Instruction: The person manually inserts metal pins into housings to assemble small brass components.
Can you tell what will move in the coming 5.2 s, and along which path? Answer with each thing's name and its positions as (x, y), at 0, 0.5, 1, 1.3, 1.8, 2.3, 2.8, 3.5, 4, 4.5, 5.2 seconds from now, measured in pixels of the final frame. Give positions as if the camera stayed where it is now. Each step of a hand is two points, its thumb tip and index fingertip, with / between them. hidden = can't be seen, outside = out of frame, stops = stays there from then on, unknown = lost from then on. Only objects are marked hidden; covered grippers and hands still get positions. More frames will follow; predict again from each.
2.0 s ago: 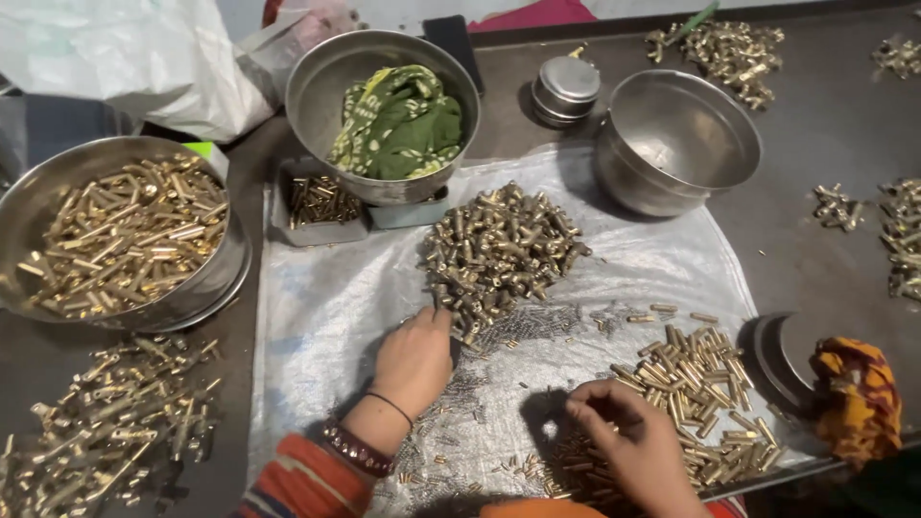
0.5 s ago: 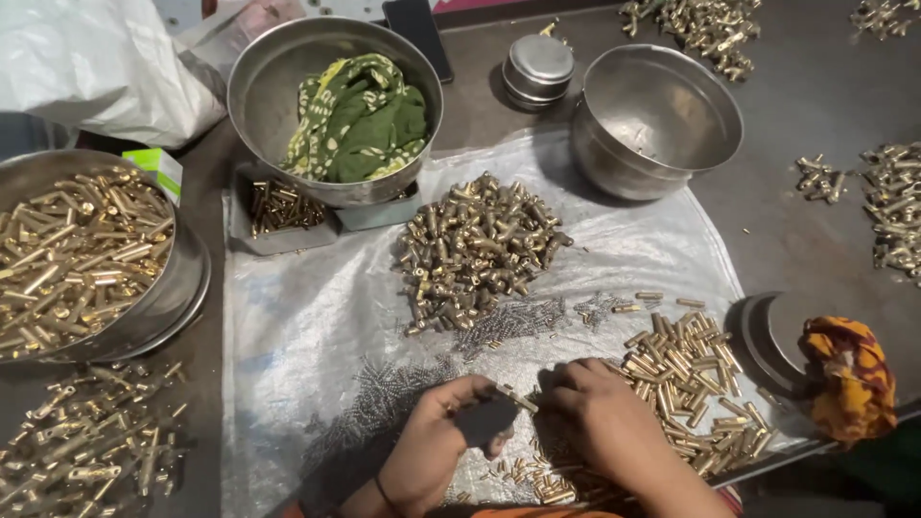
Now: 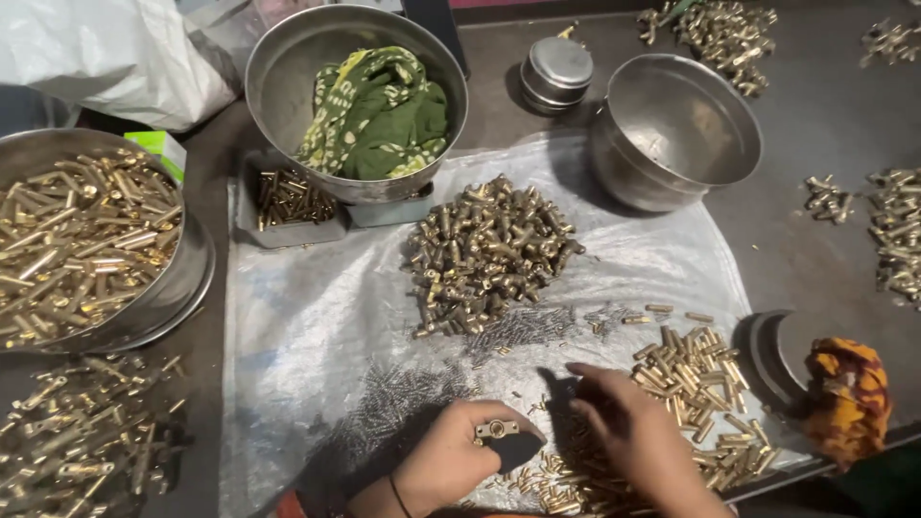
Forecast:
brass housing: (497, 429) (515, 426) (496, 460) (495, 470) (530, 429) (538, 435) (522, 428) (502, 418) (501, 449) hidden hidden
left hand: (524, 449)/(539, 431) (512, 455)/(534, 425) (505, 482)/(525, 477) (487, 497)/(512, 483) (531, 459)/(554, 440) (554, 462)/(562, 447) (541, 427)/(552, 443) (495, 396)/(521, 413) (507, 410)/(527, 422) (210, 391)/(187, 371) (419, 361)/(435, 325)
right hand: (579, 408)/(576, 361) (549, 426)/(541, 407) (580, 394)/(580, 377) (628, 393)/(634, 369) (584, 417)/(575, 402) (574, 433)/(560, 414) (594, 373)/(586, 348) (545, 406)/(543, 389) (537, 438)/(538, 421) (522, 453)/(521, 426) (604, 420)/(607, 404)

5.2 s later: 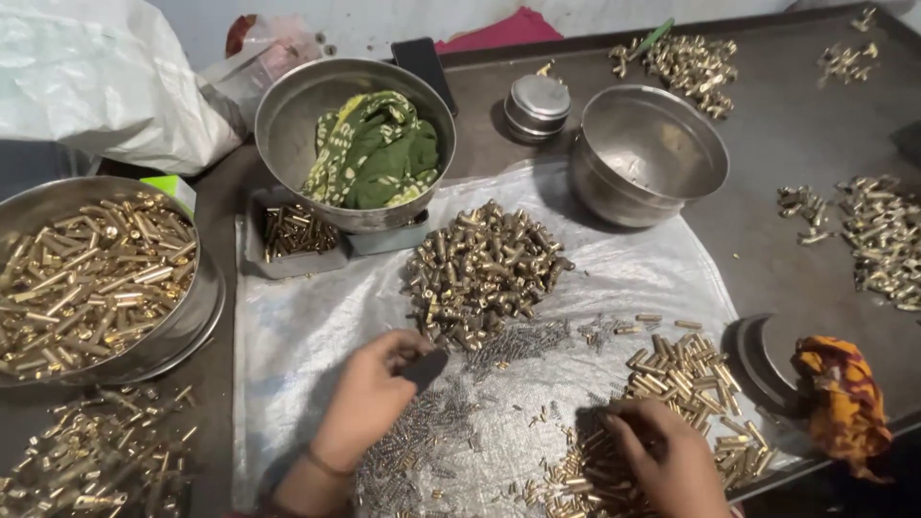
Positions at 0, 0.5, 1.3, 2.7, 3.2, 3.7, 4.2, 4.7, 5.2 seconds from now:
brass housing: hidden (488, 417) (516, 435) hidden (502, 435) (501, 443) hidden hidden hidden
left hand: (417, 378)/(430, 343) (481, 452)/(511, 422) (517, 460)/(536, 442) (532, 441)/(542, 456) (501, 398)/(519, 440) (491, 422)/(512, 426) (457, 383)/(474, 372) (444, 344)/(437, 330) (425, 351)/(426, 330)
right hand: (597, 426)/(600, 411) (512, 403)/(508, 386) (629, 335)/(629, 319) (552, 454)/(544, 418) (549, 426)/(542, 403) (521, 436)/(525, 424) (544, 435)/(547, 425) (598, 400)/(596, 388) (620, 388)/(622, 373)

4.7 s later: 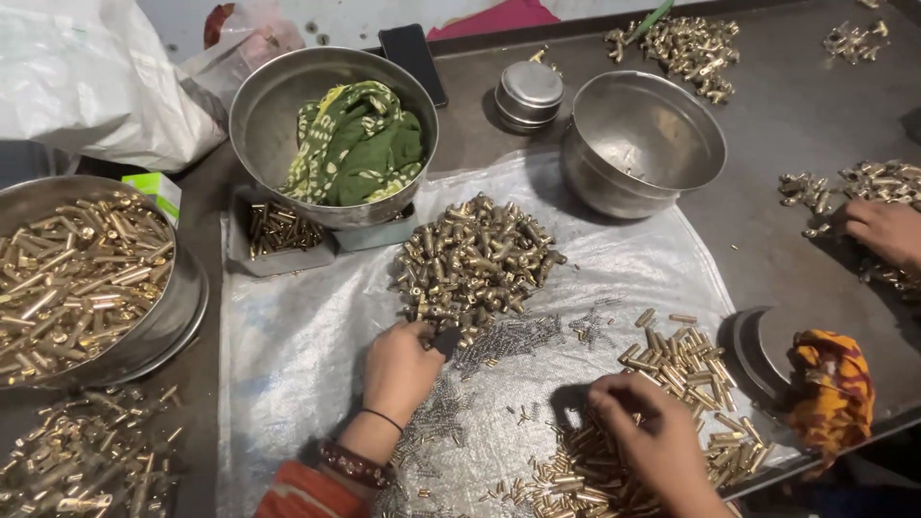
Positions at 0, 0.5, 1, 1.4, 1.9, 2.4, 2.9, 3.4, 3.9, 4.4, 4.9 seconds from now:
brass housing: hidden hidden (513, 431) (519, 437) (516, 436) (510, 427) (496, 408) (521, 430) (524, 440) (500, 436) (474, 431)
brass pin: hidden hidden hidden hidden hidden hidden hidden (546, 412) (532, 429) hidden hidden
left hand: (437, 347)/(429, 332) (417, 355)/(419, 333) (520, 454)/(540, 412) (519, 458)/(525, 411) (526, 464)/(546, 441) (516, 458)/(542, 434) (501, 435)/(523, 412) (522, 458)/(543, 435) (535, 466)/(540, 458) (522, 440)/(525, 452) (471, 385)/(496, 430)
right hand: (594, 405)/(593, 393) (618, 393)/(620, 377) (603, 389)/(613, 371) (550, 436)/(548, 416) (560, 419)/(562, 403) (620, 350)/(631, 334) (631, 341)/(640, 328) (568, 416)/(561, 399) (543, 433)/(543, 423) (535, 448)/(534, 431) (534, 424)/(525, 407)

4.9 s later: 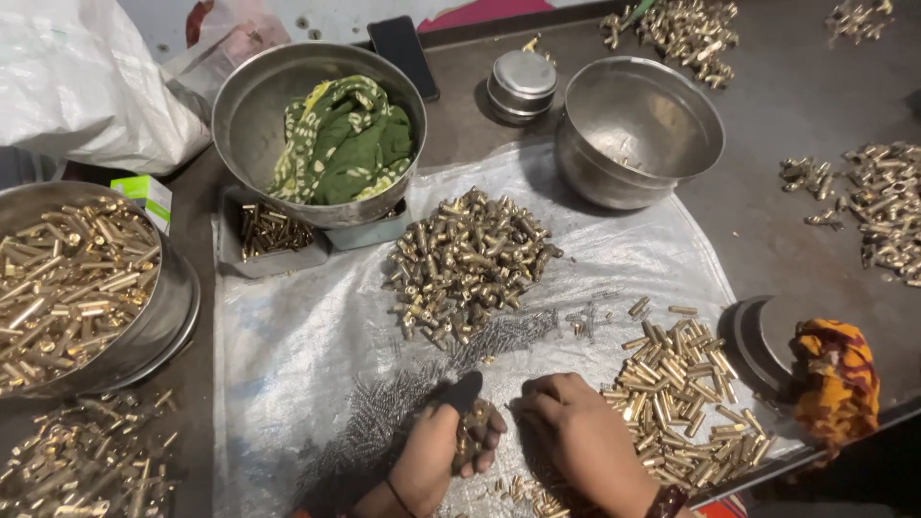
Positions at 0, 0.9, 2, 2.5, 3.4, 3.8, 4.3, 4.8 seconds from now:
brass housing: (473, 429) (496, 435) hidden hidden hidden hidden hidden hidden
brass housing: hidden hidden hidden (399, 331) (496, 426) (510, 420) (506, 438) (506, 432)
left hand: (469, 383)/(495, 428) (488, 408)/(512, 417) (396, 333)/(395, 303) (412, 341)/(412, 317) (523, 433)/(527, 408) (513, 452)/(533, 429) (525, 461)/(534, 444) (526, 446)/(534, 431)
right hand: (534, 421)/(525, 403) (520, 426)/(521, 412) (578, 494)/(578, 483) (583, 483)/(581, 468) (619, 312)/(622, 293) (554, 416)/(548, 402) (528, 442)/(527, 429) (660, 321)/(654, 294)

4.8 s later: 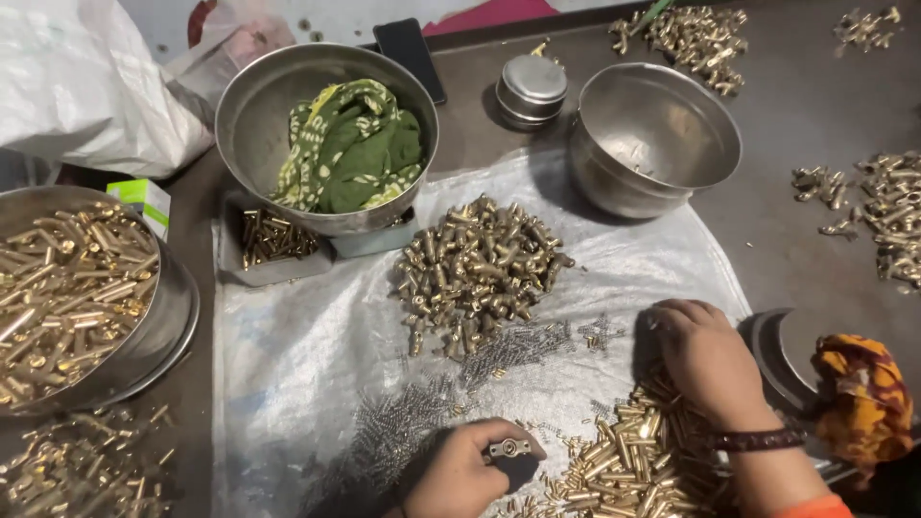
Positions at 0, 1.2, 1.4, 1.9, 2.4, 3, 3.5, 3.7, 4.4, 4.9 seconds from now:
brass housing: (509, 449) (512, 453) (506, 456) (487, 467) (483, 446) (488, 464) hidden hidden hidden hidden
brass housing: hidden hidden hidden hidden hidden hidden hidden hidden (416, 327) (516, 442)
left hand: (530, 463)/(538, 448) (518, 480)/(533, 471) (528, 465)/(534, 474) (506, 427)/(522, 443) (487, 410)/(507, 442) (489, 432)/(512, 428) (283, 433)/(271, 397) (101, 444)/(68, 435) (395, 369)/(411, 339) (534, 476)/(538, 455)
right hand: (663, 334)/(656, 308) (534, 453)/(530, 438) (532, 459)/(528, 440) (552, 440)/(541, 415) (540, 435)/(533, 416) (516, 449)/(526, 436) (586, 441)/(589, 428) (606, 442)/(607, 433) (604, 439)/(604, 426) (549, 434)/(548, 416)

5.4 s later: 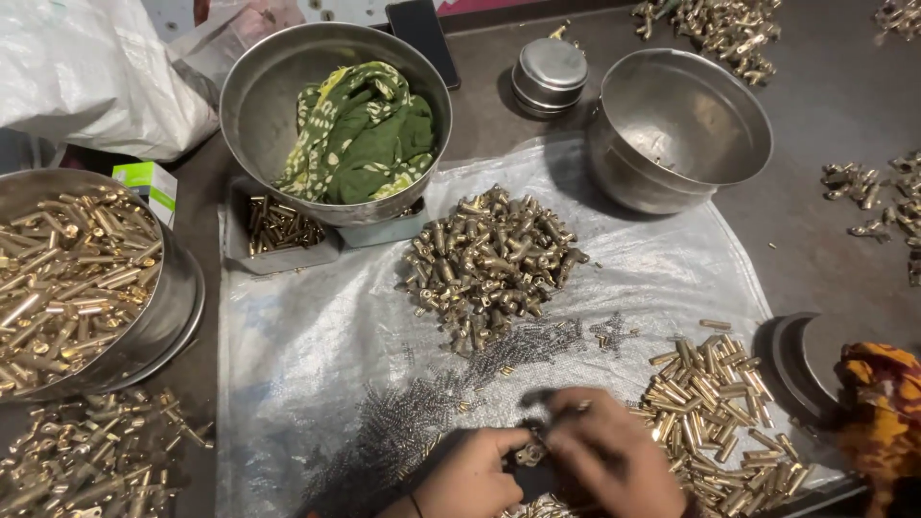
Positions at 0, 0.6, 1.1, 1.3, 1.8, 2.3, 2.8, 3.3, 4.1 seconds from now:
brass housing: (530, 453) (519, 437) (512, 440) (509, 447) (485, 416) (459, 382) (518, 435) (521, 444) hidden
left hand: (526, 485)/(548, 466) (518, 466)/(542, 450) (509, 477)/(526, 455) (509, 486)/(527, 462) (541, 491)/(547, 497) (457, 350)/(480, 381) (522, 393)/(538, 434) (502, 409)/(530, 439) (527, 435)/(534, 454)
right hand: (564, 436)/(563, 421) (667, 331)/(673, 319) (543, 430)/(536, 404) (535, 452)/(528, 422) (546, 498)/(541, 457) (602, 441)/(582, 404) (572, 456)/(560, 422) (553, 456)/(552, 437) (566, 369)/(562, 348)

